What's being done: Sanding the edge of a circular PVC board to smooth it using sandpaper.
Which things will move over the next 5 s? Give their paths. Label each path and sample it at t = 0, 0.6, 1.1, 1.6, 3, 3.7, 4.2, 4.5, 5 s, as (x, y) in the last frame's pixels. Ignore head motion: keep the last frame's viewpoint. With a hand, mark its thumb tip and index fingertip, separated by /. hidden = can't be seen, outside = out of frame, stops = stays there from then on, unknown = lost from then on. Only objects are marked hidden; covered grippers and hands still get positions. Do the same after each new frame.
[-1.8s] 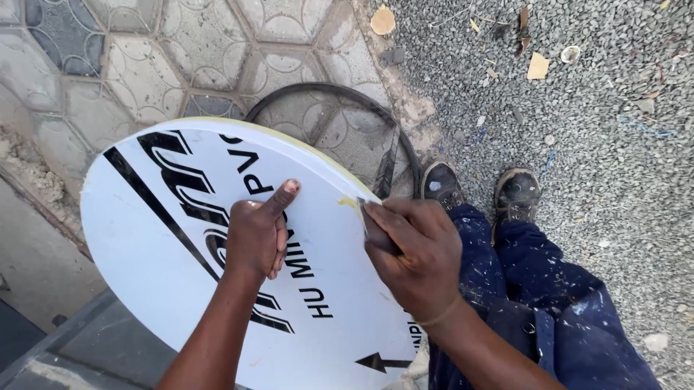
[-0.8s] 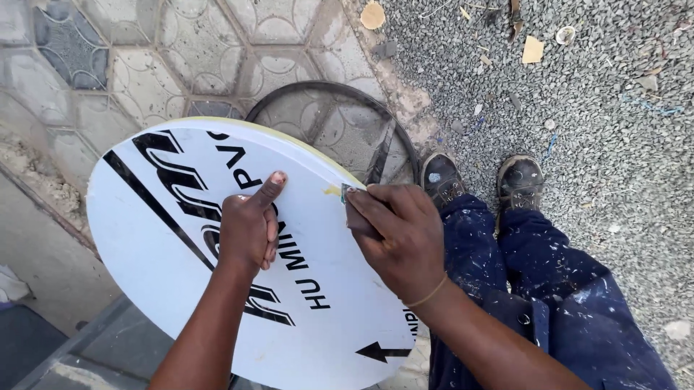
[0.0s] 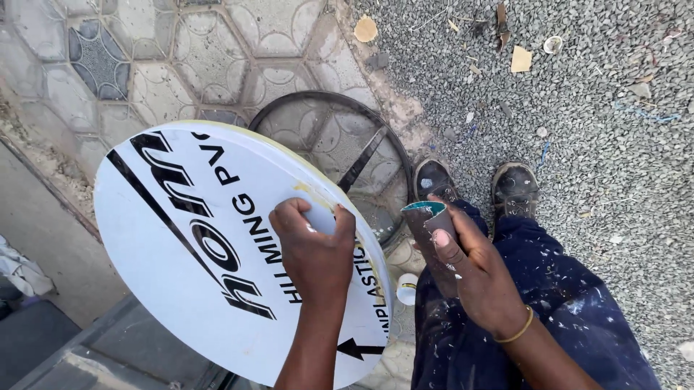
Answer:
folded sandpaper with teal backing: (432, 241) (427, 248) (427, 254) (421, 252) (449, 248) (440, 255) (440, 254) (435, 247) (422, 245)
left hand: (338, 209)/(306, 208) (336, 200)/(300, 198) (338, 202)/(304, 199) (326, 184)/(308, 199) (307, 188)/(313, 189) (316, 188)/(275, 164) (301, 180)/(270, 164) (328, 209)/(282, 176) (385, 243)/(371, 268)
right hand: (435, 234)/(429, 197) (429, 235)/(413, 213) (449, 220)/(411, 208) (441, 225)/(401, 221) (458, 233)/(433, 218) (453, 219)/(418, 231) (440, 230)/(418, 220) (457, 212)/(421, 209) (438, 215)/(412, 199)

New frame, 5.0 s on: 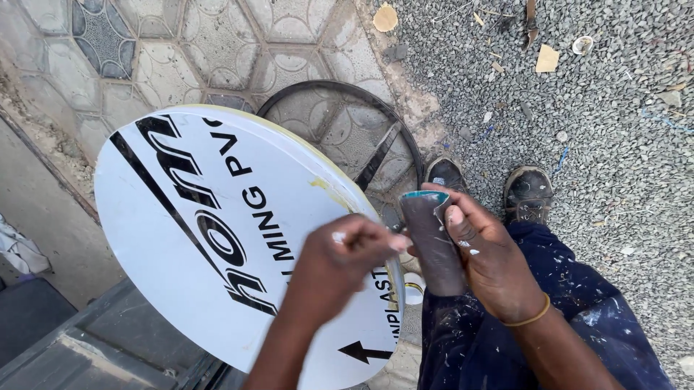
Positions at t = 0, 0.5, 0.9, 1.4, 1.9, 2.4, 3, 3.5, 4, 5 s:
folded sandpaper with teal backing: (433, 241) (428, 248) (412, 205) (394, 215) (361, 181) (357, 180) (373, 195) (353, 168) (360, 176) (397, 229)
left hand: (395, 237)/(379, 262) (386, 259)/(395, 251) (317, 194)/(299, 230) (318, 179)/(291, 224) (315, 178)/(286, 225) (314, 179)/(284, 224) stops
right hand: (453, 210)/(423, 191) (407, 238)/(403, 201) (389, 186)/(391, 194) (372, 205)/(391, 211) (330, 176)/(355, 177) (322, 168)/(349, 165) (339, 184)/(366, 181) (315, 169)/(347, 160) (324, 171)/(349, 164) (362, 210)/(386, 207)

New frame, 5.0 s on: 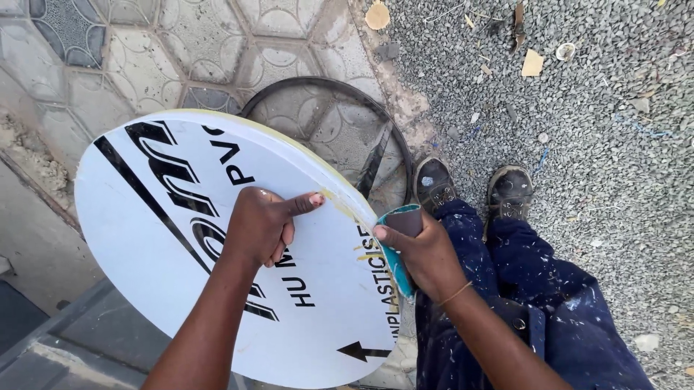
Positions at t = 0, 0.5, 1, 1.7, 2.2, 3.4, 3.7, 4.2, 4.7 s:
folded sandpaper with teal backing: (398, 243) (421, 244) (349, 281) (349, 296) (352, 294) (387, 210) (386, 208) (386, 213) (373, 199)
right hand: (366, 227)/(385, 220) (392, 242)/(409, 241) (324, 298)/(364, 282) (317, 321)/(371, 301) (312, 312)/(362, 294) (357, 201)/(377, 201) (354, 194)/(377, 193) (353, 202)/(377, 196) (344, 191)/(365, 184)

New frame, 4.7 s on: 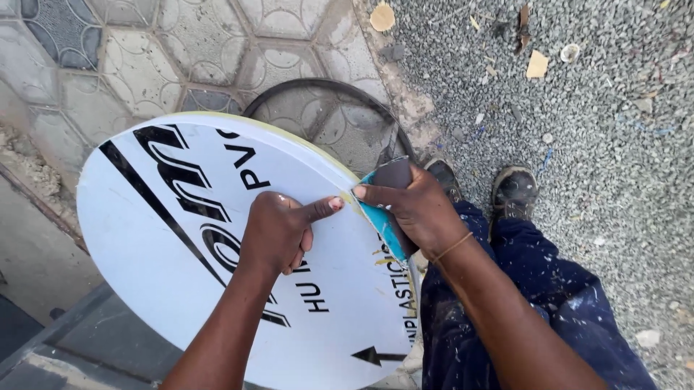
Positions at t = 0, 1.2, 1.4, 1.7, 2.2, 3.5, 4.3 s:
folded sandpaper with teal backing: (387, 206) (405, 237) (378, 203) (389, 215) (380, 211) (403, 232) (395, 220)
right hand: (358, 199)/(378, 191) (370, 216)/(387, 210) (349, 195)/(366, 187) (364, 202)/(384, 199) (350, 196)/(369, 187) (370, 210)/(390, 210) (362, 205)/(384, 199)

